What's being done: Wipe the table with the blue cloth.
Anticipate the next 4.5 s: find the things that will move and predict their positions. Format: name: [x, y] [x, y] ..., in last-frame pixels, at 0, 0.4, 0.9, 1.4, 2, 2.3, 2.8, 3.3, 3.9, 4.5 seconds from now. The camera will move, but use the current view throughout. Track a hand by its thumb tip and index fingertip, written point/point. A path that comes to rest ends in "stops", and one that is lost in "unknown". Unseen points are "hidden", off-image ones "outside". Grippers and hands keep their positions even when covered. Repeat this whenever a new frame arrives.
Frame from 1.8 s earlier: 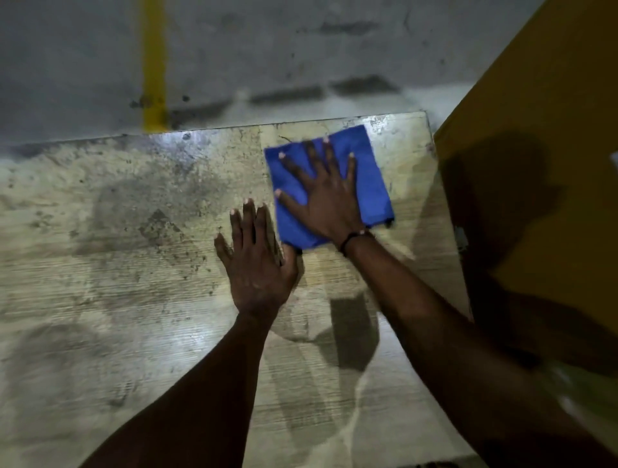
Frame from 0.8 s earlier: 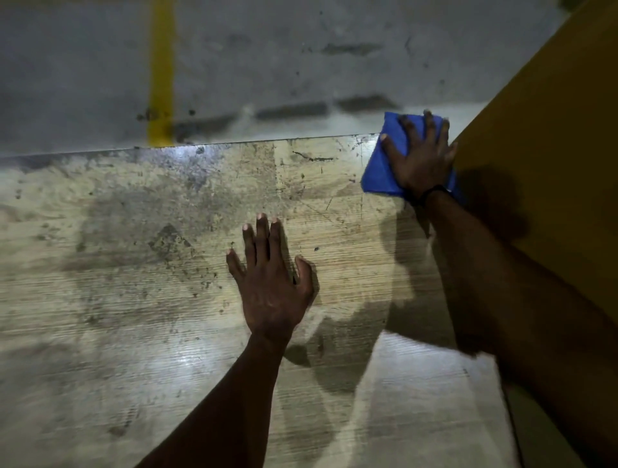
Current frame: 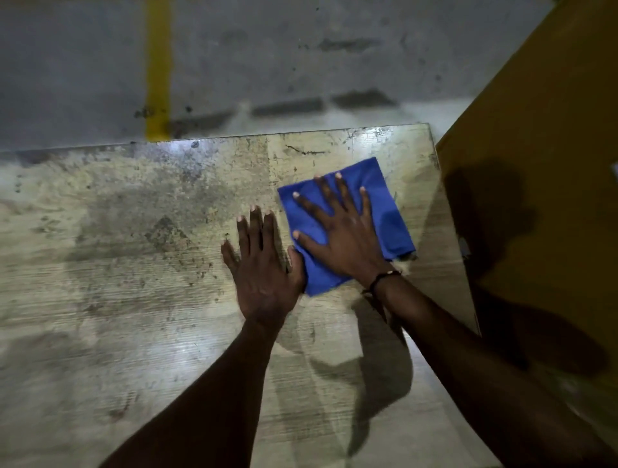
blue cloth: [346, 224] [330, 176] [379, 182] [393, 231] [407, 334] [446, 433] [242, 368] [383, 305] [350, 232] [237, 188]
left hand: [291, 248]/[264, 213] [290, 247]/[264, 213] [292, 248]/[264, 213] [293, 249]/[265, 213] [299, 258]/[269, 220] [274, 327]/[262, 286] [143, 358]/[133, 319] [155, 274]/[148, 240] [141, 223]/[127, 191] [140, 223]/[126, 188]
right hand: [298, 234]/[301, 194] [281, 178]/[291, 142] [332, 175]/[350, 142] [350, 214]/[371, 184] [360, 320]/[378, 283] [393, 412]/[409, 371] [195, 372]/[195, 333] [356, 278]/[382, 255] [315, 213]/[335, 186] [196, 183]/[205, 151]

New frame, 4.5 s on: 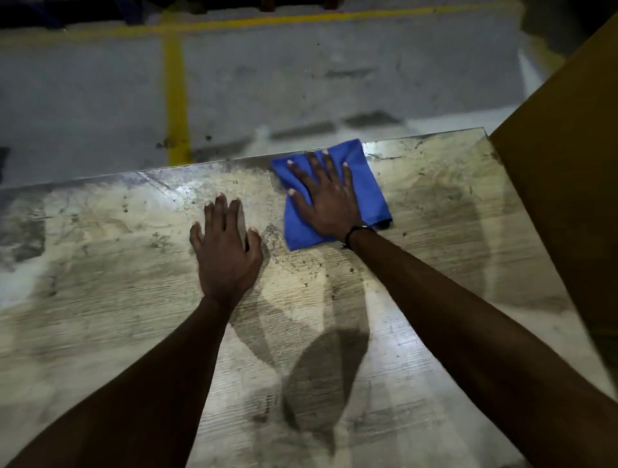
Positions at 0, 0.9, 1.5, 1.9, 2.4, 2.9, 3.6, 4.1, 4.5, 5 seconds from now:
blue cloth: [330, 194] [235, 329] [164, 457] [278, 307] [141, 270] [225, 205] [151, 255] [8, 251] outside outside
left hand: [250, 231]/[232, 200] [104, 318]/[90, 280] [65, 399]/[51, 356] [22, 312]/[6, 278] outside outside outside outside outside outside
right hand: [295, 191]/[298, 163] [190, 325]/[197, 288] [111, 450]/[134, 398] [239, 290]/[271, 259] [88, 273]/[101, 234] [183, 185]/[219, 163] [103, 240]/[133, 211] outside outside outside

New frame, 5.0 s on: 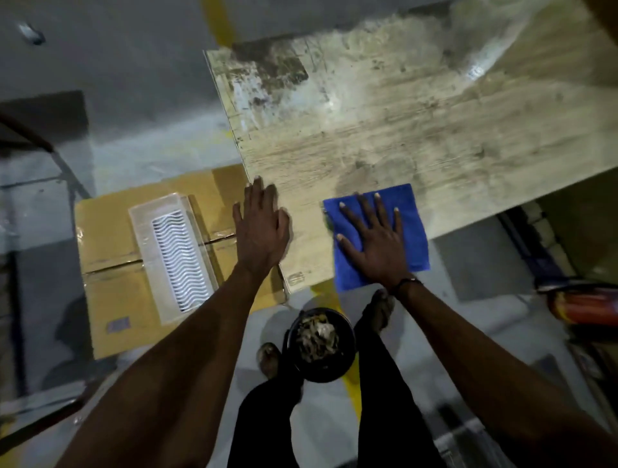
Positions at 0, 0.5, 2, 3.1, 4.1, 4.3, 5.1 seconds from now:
blue cloth: [376, 237] [379, 214] [354, 248] [477, 198] [461, 206] [488, 192] [555, 168]
left hand: [281, 209]/[270, 188] [316, 183]/[311, 157] [324, 189]/[313, 167] [438, 171]/[447, 154] [436, 171]/[446, 153] [439, 173]/[451, 154] [505, 147]/[517, 131]
right hand: [340, 236]/[347, 203] [345, 203]/[360, 174] [347, 224]/[378, 219] [478, 181]/[501, 180] [459, 184]/[486, 185] [492, 172]/[517, 176] [557, 151]/[579, 154]

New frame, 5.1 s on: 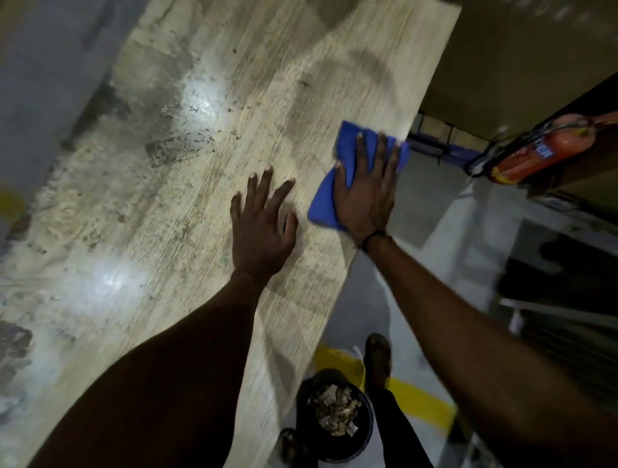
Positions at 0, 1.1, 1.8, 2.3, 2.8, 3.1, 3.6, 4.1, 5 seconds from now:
blue cloth: [358, 177] [371, 143] [401, 97] [409, 62] [420, 39] [420, 29] [432, 16] [404, 5] outside
left hand: [289, 210]/[286, 180] [310, 180]/[302, 149] [355, 96]/[349, 71] [353, 96]/[349, 72] [356, 91]/[351, 69] [355, 90]/[349, 70] [359, 54]/[333, 43] [356, 56]/[330, 43] [224, 7]/[195, 10]
right hand: [343, 164]/[368, 140] [356, 129]/[382, 105] [376, 89]/[401, 60] [396, 49]/[418, 29] [394, 34]/[412, 4] [396, 26]/outside [407, 25]/outside [382, 13]/outside outside

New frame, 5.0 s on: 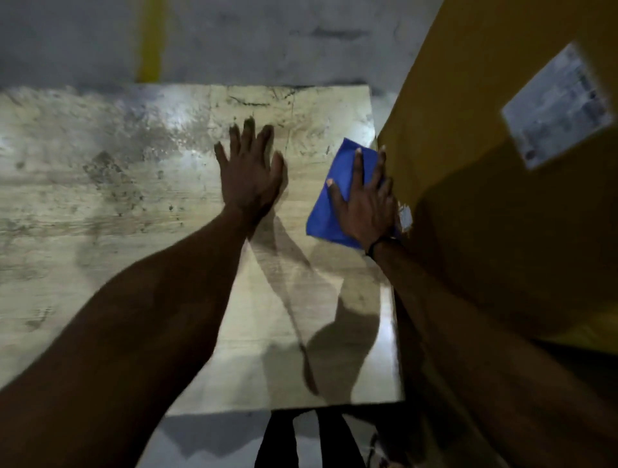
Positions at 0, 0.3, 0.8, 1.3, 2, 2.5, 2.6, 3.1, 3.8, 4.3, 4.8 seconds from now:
blue cloth: [353, 195] [355, 223] [349, 186] [343, 117] [344, 114] [339, 115] [341, 116] [288, 116] [223, 115] [131, 114] [133, 115]
left hand: [275, 153]/[264, 128] [277, 153]/[265, 125] [277, 152]/[265, 122] [276, 152]/[263, 123] [269, 153]/[246, 126] [243, 147]/[224, 117] [213, 139]/[195, 109] [145, 133]/[130, 105] [135, 136]/[122, 109] [29, 137]/[17, 109] [29, 137]/[14, 109]
right hand: [333, 179]/[362, 158] [327, 209]/[358, 176] [323, 172]/[352, 141] [320, 94]/[344, 85] [300, 99]/[318, 89] [293, 98]/[312, 89] [298, 98]/[317, 90] [243, 103]/[260, 84] [175, 100]/[200, 87] [74, 101]/[108, 88] [77, 99]/[117, 89]

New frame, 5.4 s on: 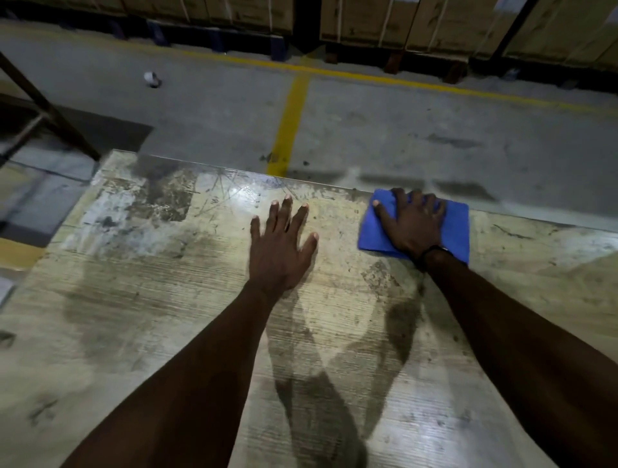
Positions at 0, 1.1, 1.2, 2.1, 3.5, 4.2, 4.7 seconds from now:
blue cloth: [414, 227] [324, 211] [319, 212] [258, 200] [129, 187] [21, 365] [78, 451]
left hand: [313, 234]/[302, 205] [193, 227]/[181, 194] [193, 227]/[181, 193] [187, 227]/[171, 194] [1, 232]/[3, 207] outside outside
right hand: [377, 204]/[395, 198] [285, 195]/[303, 181] [281, 191]/[304, 183] [217, 183]/[245, 172] [79, 194]/[103, 183] outside outside/[24, 416]

